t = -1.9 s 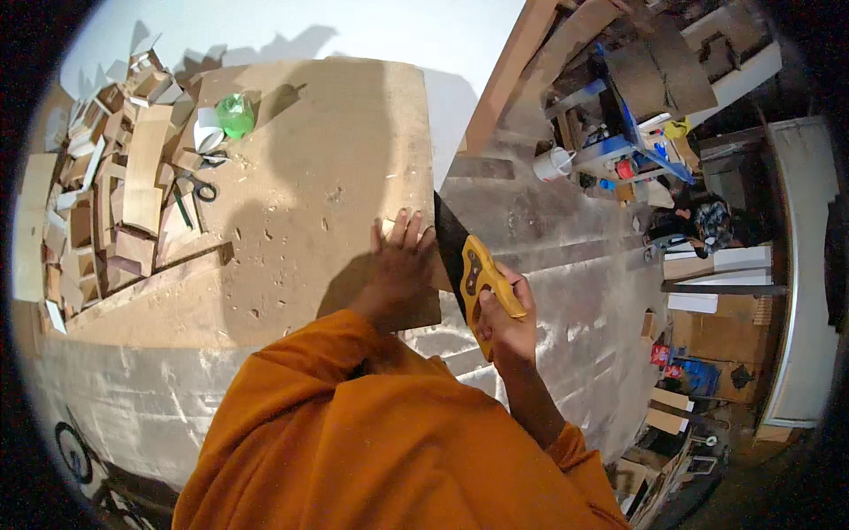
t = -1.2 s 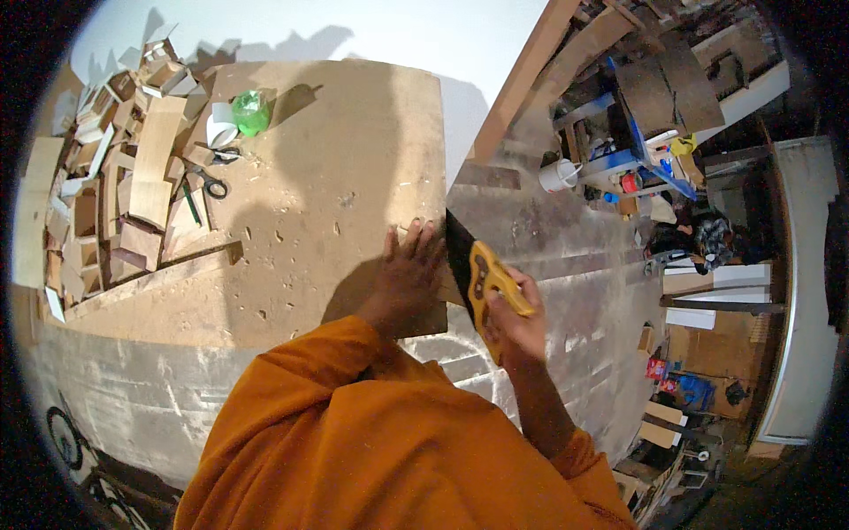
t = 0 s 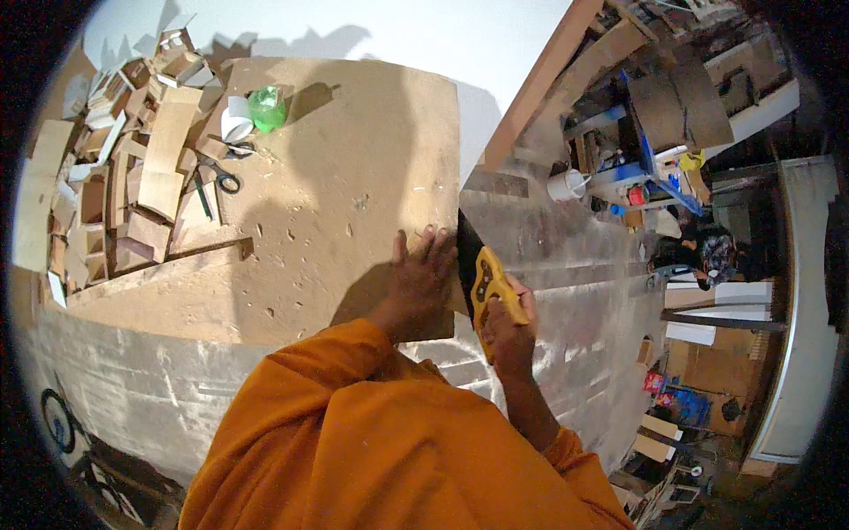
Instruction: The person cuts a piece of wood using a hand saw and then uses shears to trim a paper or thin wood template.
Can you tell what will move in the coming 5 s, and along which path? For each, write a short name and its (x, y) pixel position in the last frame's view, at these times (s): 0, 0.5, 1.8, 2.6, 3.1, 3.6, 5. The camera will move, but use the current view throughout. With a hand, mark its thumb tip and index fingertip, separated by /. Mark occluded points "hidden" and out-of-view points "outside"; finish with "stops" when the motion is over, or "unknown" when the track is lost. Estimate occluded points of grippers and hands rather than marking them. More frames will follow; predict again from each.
hand saw with yellow handle: (475, 268) (483, 283) (480, 283) (492, 265) (488, 250) (599, 205) (400, 192)
small plywood board with one white face: (436, 273) (441, 276) (438, 274) (448, 275) (450, 267) (442, 276) (282, 256)
left hand: (450, 286)/(453, 253) (447, 285)/(451, 254) (448, 296)/(452, 256) (449, 286)/(452, 247) (452, 284)/(452, 241) (437, 280)/(447, 247) (247, 270)/(309, 251)
right hand: (493, 300)/(501, 283) (505, 318)/(513, 298) (508, 303)/(512, 286) (537, 254)/(532, 242) (522, 233)/(513, 222) (636, 237)/(639, 221) (365, 294)/(365, 259)

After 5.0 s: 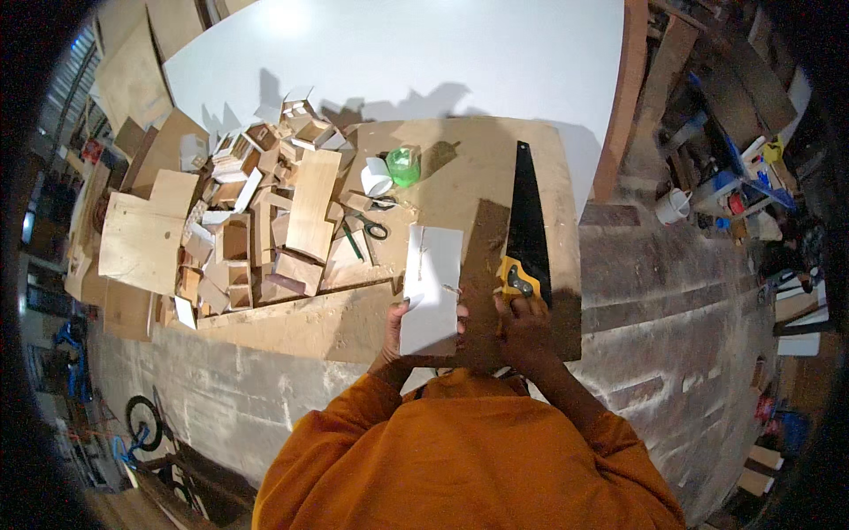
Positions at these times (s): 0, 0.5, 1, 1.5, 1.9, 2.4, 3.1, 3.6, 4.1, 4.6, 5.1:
small plywood board with one white face: (431, 290) (450, 305) (470, 311) (414, 345) (314, 350) (276, 318) (341, 310) (369, 305) (372, 302) (370, 302) (380, 298)
guitar-shaped wooden template: hidden hidden hidden hidden (278, 197) (273, 162) (356, 316) (376, 314) stops
left hand: (402, 301)/(454, 286) (422, 319)/(442, 314) (448, 322)/(466, 317) (400, 364)/(434, 344) (282, 363)/(327, 339) (251, 329)/(290, 307) (353, 331)/(370, 304) (385, 336)/(397, 302) stops
right hand: (502, 323)/(502, 292) (514, 265)/(496, 280) (534, 247)/(525, 268) (430, 258)/(427, 247) (287, 203)/(287, 191) (273, 174)/(284, 166) (338, 281)/(348, 275) (370, 262)/(364, 241) (369, 258)/(364, 242) (363, 258)/(356, 239) (362, 258)/(356, 239)

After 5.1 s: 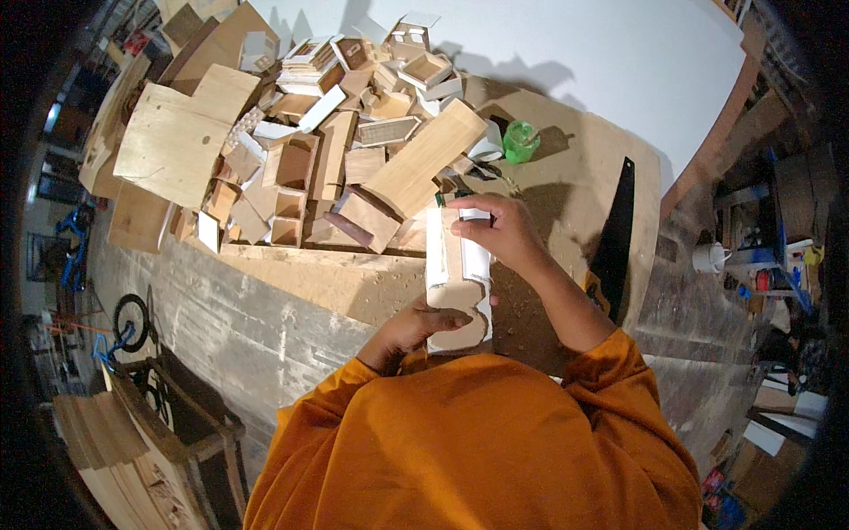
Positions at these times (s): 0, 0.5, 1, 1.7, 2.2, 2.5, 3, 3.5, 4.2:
small plywood board with one white face: (459, 278) (463, 279) (455, 267) (445, 269) (459, 283) (458, 286) (465, 286) (491, 291) (503, 295)
guitar-shaped wooden template: (456, 291) (461, 290) (456, 271) (457, 274) (456, 300) (456, 303) (461, 295) (488, 298) (503, 301)
left hand: (463, 325)/(479, 288) (462, 324)/(480, 292) (467, 299)/(474, 279) (462, 300)/(464, 272) (463, 325)/(473, 297) (465, 331)/(478, 306) (464, 303)/(468, 282) (479, 301)/(473, 290) (484, 302)/(485, 272)
right hand: (455, 230)/(452, 207) (460, 229)/(457, 207) (465, 215)/(486, 203) (456, 240)/(458, 244) (454, 223)/(450, 188) (455, 229)/(450, 211) (466, 229)/(466, 214) (484, 239)/(485, 228) (496, 245)/(499, 235)

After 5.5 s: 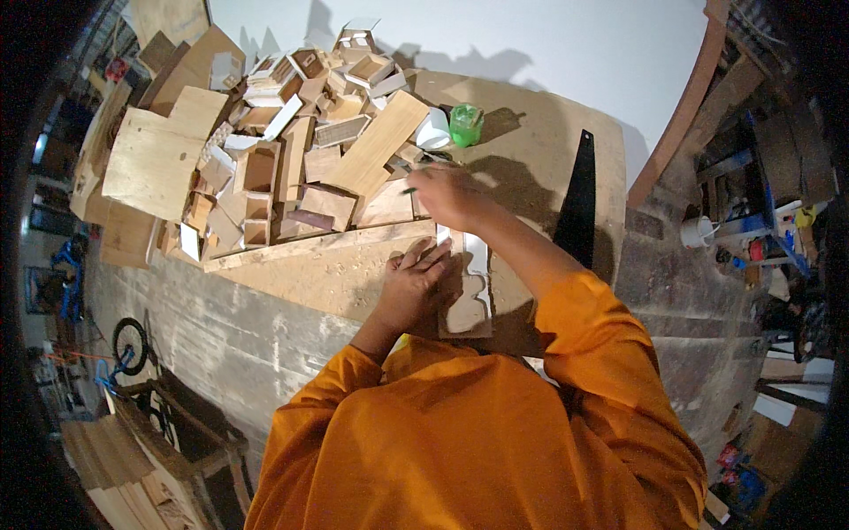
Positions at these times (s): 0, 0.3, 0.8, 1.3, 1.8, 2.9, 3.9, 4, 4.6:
green pen: (411, 191) (484, 251) (474, 220) (469, 225) (470, 258) (481, 259) (490, 281) (491, 282) (515, 247)
left hand: (447, 292)/(449, 259) (454, 295)/(458, 259) (453, 295)/(462, 259) (452, 293)/(461, 257) (454, 294)/(457, 256) (455, 297)/(459, 258) (461, 302)/(463, 260) (461, 302)/(463, 260) (422, 320)/(419, 287)
right hand: (421, 193)/(414, 186) (483, 260)/(480, 249) (485, 226)/(482, 219) (476, 229)/(478, 228) (487, 269)/(483, 265) (493, 270)/(488, 268) (499, 287)/(496, 279) (499, 288)/(496, 280) (516, 263)/(522, 241)

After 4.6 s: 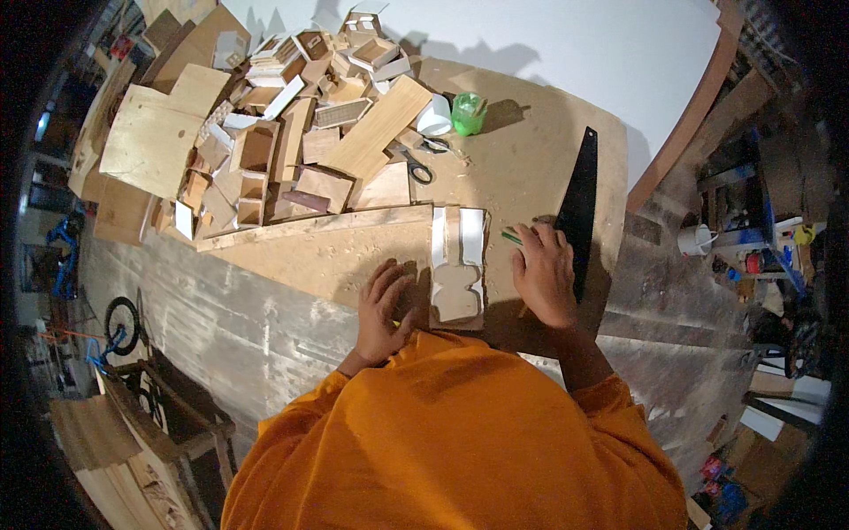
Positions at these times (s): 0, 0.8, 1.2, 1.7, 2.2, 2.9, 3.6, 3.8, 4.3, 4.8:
hand saw with yellow handle: (577, 212) (577, 212) (577, 212) (577, 212) (577, 212) (573, 226) (652, 331) (639, 376) (628, 402) (639, 375)
small plywood board with one white face: (458, 268) (458, 268) (458, 268) (452, 266) (422, 280) (432, 264) (546, 288) (568, 299) (577, 289) (572, 287)
guitar-shaped wooden template: (454, 276) (487, 257) (507, 189) (510, 196) stops
green pen: (512, 238) (509, 221) (509, 221) (509, 221) (509, 221) (509, 221) hidden hidden hidden hidden
left hand: (413, 308)/(412, 274) (439, 318)/(422, 278) (438, 317)/(422, 277) (430, 314)/(414, 272) (398, 270)/(397, 243) (413, 272)/(409, 258) (540, 283)/(538, 277) (567, 286)/(570, 271) (579, 266)/(584, 256) (574, 270)/(584, 244)
right hand: (512, 255)/(519, 233) (479, 296)/(492, 246) (489, 239)/(499, 201) (483, 236)/(497, 224) (485, 328)/(481, 319) (534, 316)/(543, 291) (610, 405)/(610, 403) (583, 440)/(581, 439) (577, 454)/(573, 453) (597, 427)/(592, 431)

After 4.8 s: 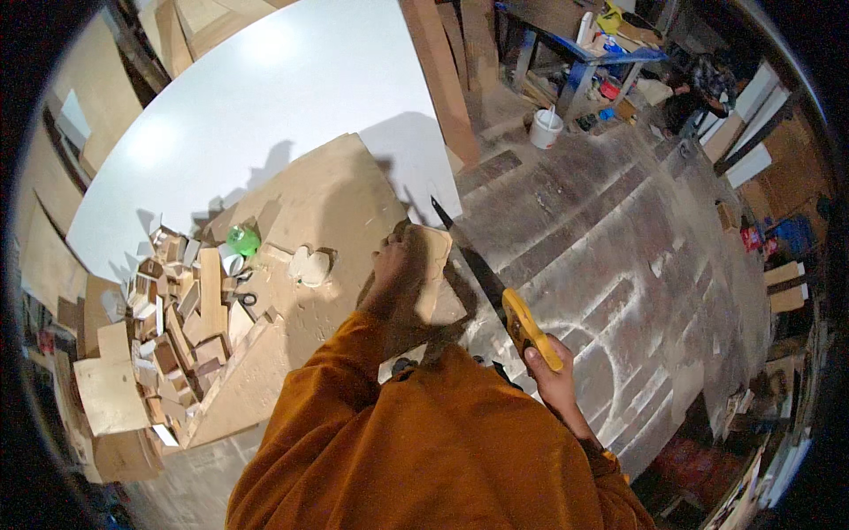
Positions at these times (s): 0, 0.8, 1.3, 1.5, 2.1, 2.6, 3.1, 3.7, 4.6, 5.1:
hand saw with yellow handle: (488, 282) (464, 297) (452, 296) (444, 299) (450, 295) (434, 296) (435, 284) (431, 267) (425, 273) (467, 270)
small plywood board with one white face: (427, 272) (424, 280) (420, 279) (419, 281) (419, 291) (420, 293) (420, 292) (423, 287) (419, 289) (415, 277)
left hand: (413, 260)/(404, 236) (440, 280)/(433, 255) (431, 289)/(430, 260) (431, 292)/(430, 263) (430, 294)/(429, 267) (432, 295)/(432, 269) (432, 295)/(432, 270) (431, 300)/(433, 274) (427, 307)/(433, 276) (429, 285)/(423, 249)
right hand: (524, 350)/(529, 356) (499, 370)/(504, 376) (490, 383)/(496, 389) (481, 385)/(492, 395) (486, 391)/(495, 401) (474, 384)/(485, 396) (467, 368)/(479, 380) (466, 344)/(472, 350) (458, 354)/(472, 362) (500, 350)/(506, 361)

